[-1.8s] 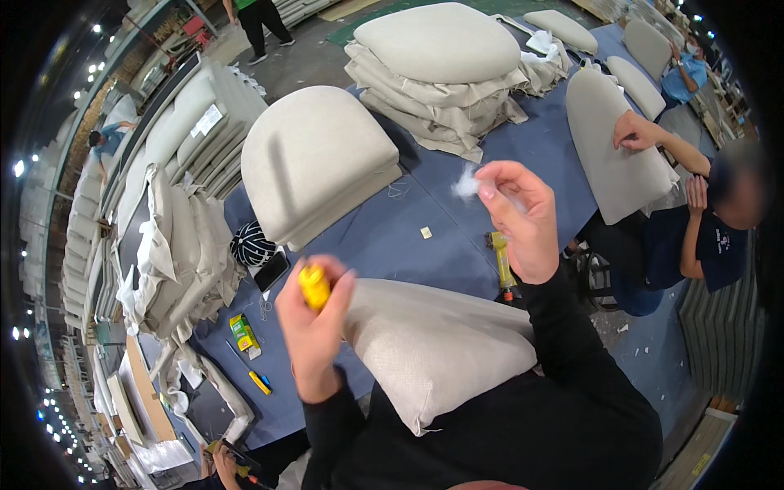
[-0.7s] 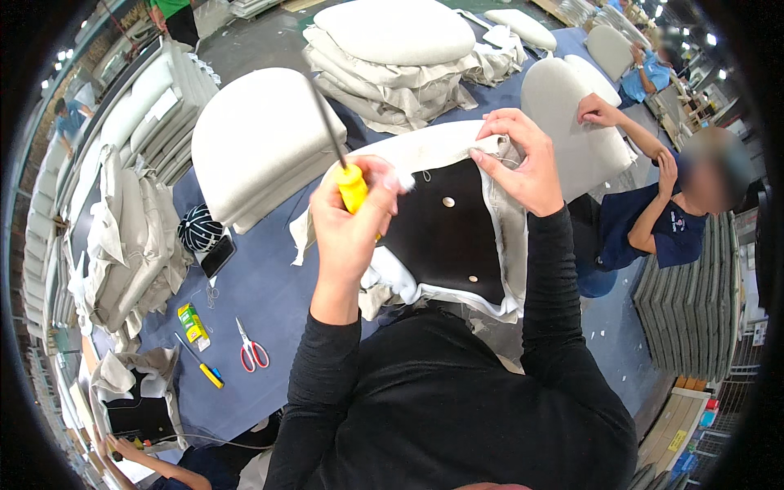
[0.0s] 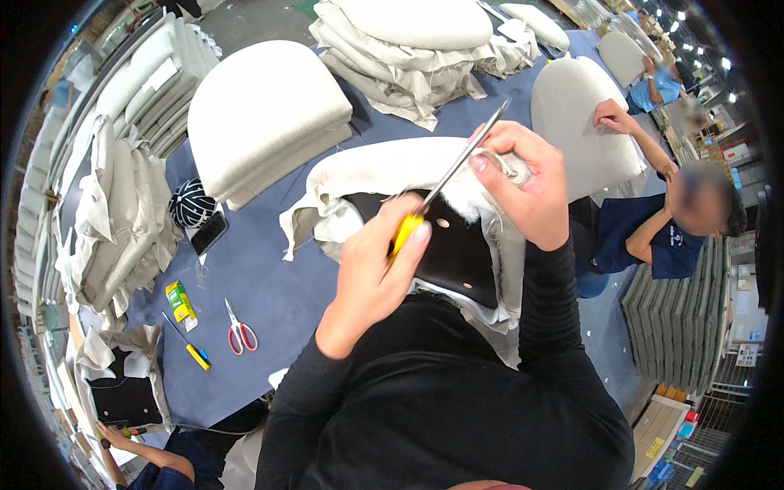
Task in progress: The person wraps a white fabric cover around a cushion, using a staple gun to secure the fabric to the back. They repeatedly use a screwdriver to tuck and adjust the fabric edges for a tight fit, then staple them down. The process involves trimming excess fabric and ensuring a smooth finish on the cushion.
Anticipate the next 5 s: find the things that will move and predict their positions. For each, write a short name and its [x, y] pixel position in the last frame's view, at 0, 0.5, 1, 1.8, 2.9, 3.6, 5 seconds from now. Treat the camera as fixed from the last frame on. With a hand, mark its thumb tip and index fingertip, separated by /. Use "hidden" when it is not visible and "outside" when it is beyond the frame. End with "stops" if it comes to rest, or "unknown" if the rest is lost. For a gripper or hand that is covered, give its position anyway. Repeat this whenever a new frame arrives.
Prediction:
beige fabric-covered seat cushion with black backing: [423, 220] [410, 230] [406, 233] [405, 234] [409, 301] [394, 306] [400, 292]
long yellow-handled screwdriver: [439, 190] [408, 266] [407, 258] [408, 256] [358, 345] [333, 345] [320, 347]
small tuft of white stuffing: [463, 196] [484, 205] [476, 207] [487, 214] hidden hidden hidden
wad of white stuffing: hidden hidden hidden hidden [528, 308] [516, 313] [523, 289]
left hand: [429, 233]/[418, 205] [386, 296]/[388, 276] [390, 287]/[394, 264] [380, 292]/[377, 273] [359, 362]/[352, 333] [339, 364]/[332, 334] [318, 368]/[313, 348]
right hand: [477, 165]/[487, 161] [484, 165]/[490, 166] [477, 200]/[481, 185] [502, 183]/[486, 174] [474, 358]/[478, 291] [459, 360]/[455, 296] [470, 344]/[467, 268]

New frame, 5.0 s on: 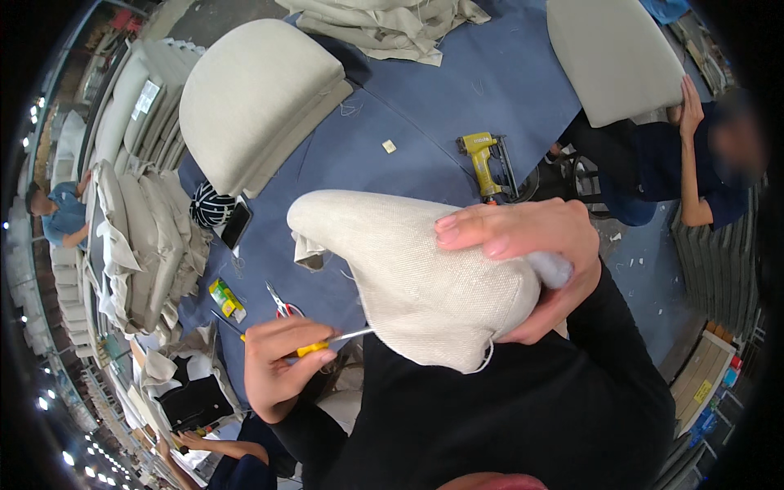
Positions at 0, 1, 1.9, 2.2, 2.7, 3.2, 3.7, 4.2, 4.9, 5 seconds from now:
beige fabric-covered seat cushion with black backing: [410, 272] [428, 310] [428, 310] [428, 310] [428, 310] [407, 269] [389, 224] [407, 236] [376, 206] [373, 210]
long yellow-handled screwdriver: [341, 338] [376, 147] [284, 243] [338, 188] [378, 119] [286, 50] [258, 257] [395, 163] [383, 237] [379, 237]
wad of white stuffing: [550, 268] [415, 193] [445, 137] [419, 190] [551, 145] hidden hidden hidden hidden hidden
small tuft of white stuffing: hidden hidden [331, 252] [366, 211] [426, 164] [307, 43] [325, 245] [372, 209] [440, 161] [437, 166]
left hand: [342, 361]/[333, 340] [390, 198]/[378, 174] [333, 259]/[329, 241] [379, 233]/[357, 209] [424, 183]/[409, 174] [317, 72]/[290, 73] [334, 262]/[317, 256] [390, 212]/[373, 200] [375, 266]/[371, 255] [372, 263]/[368, 250]
right hand: [491, 334]/[469, 256] [413, 160]/[355, 144] [464, 128]/[436, 126] [428, 171]/[415, 187] [546, 132]/[521, 124] [450, 322]/[414, 264] [449, 217]/[419, 188] [397, 170]/[400, 157] [427, 142]/[419, 129] [427, 148]/[417, 137]

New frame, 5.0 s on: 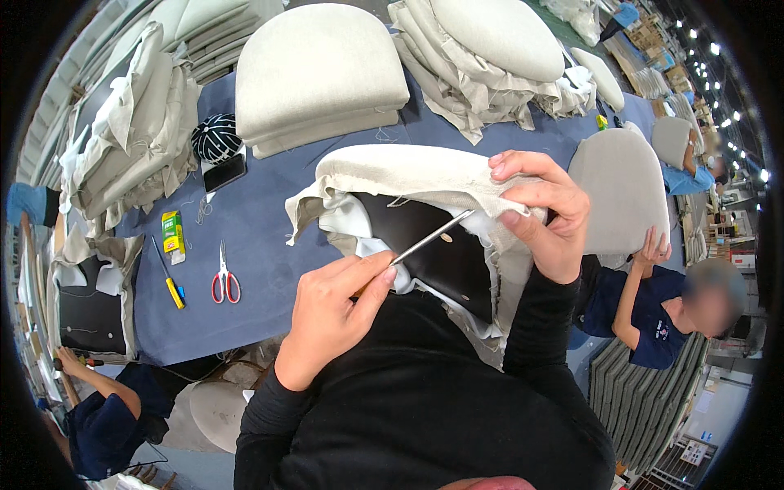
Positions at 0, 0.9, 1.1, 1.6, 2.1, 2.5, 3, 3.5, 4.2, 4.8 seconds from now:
beige fabric-covered seat cushion with black backing: [419, 230] [421, 231] [422, 231] [428, 258] [436, 273] [412, 286] [416, 289] [416, 282] [415, 278] [431, 274]
long yellow-handled screwdriver: [407, 254] [406, 253] [407, 259] [382, 308] [359, 333] [344, 358] [330, 356] [336, 345] [341, 343] [275, 396]
left hand: [389, 272]/[390, 260] [387, 271]/[388, 257] [390, 275]/[392, 259] [363, 320]/[373, 297] [340, 342]/[355, 318] [335, 366]/[348, 338] [324, 364]/[334, 340] [326, 353]/[338, 330] [338, 350]/[345, 328] [253, 382]/[268, 374]
right hand: [499, 210]/[500, 200] [508, 226]/[510, 216] [506, 256]/[508, 225] [481, 335]/[500, 261] [475, 350]/[508, 271] [458, 379]/[491, 291] [442, 385]/[471, 281] [461, 379]/[501, 293] [455, 371]/[494, 294] [453, 365]/[482, 280]

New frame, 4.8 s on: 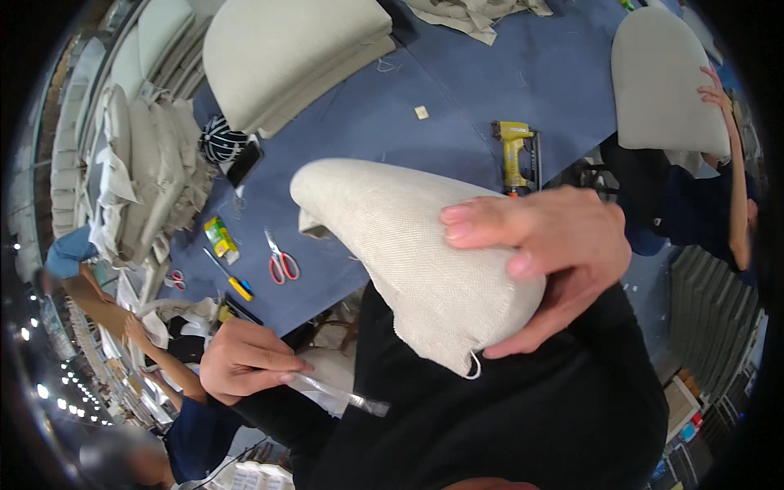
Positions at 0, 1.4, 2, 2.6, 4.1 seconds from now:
beige fabric-covered seat cushion with black backing: [416, 255] [385, 314] [385, 314] [411, 333] [398, 235]
long yellow-handled screwdriver: [312, 383] [253, 138] [334, 82] [319, 89] [517, 43]
wad of white stuffing: hidden [412, 97] [430, 104] [465, 99] [449, 80]
left hand: [290, 374]/[302, 364] [330, 145]/[334, 163] [394, 131]/[389, 100] [428, 133]/[404, 79] [303, 202]/[317, 137]
right hand: [486, 340]/[482, 260] [464, 30]/[442, 36] [444, 87]/[436, 62] [382, 216]/[362, 131] [464, 95]/[462, 70]

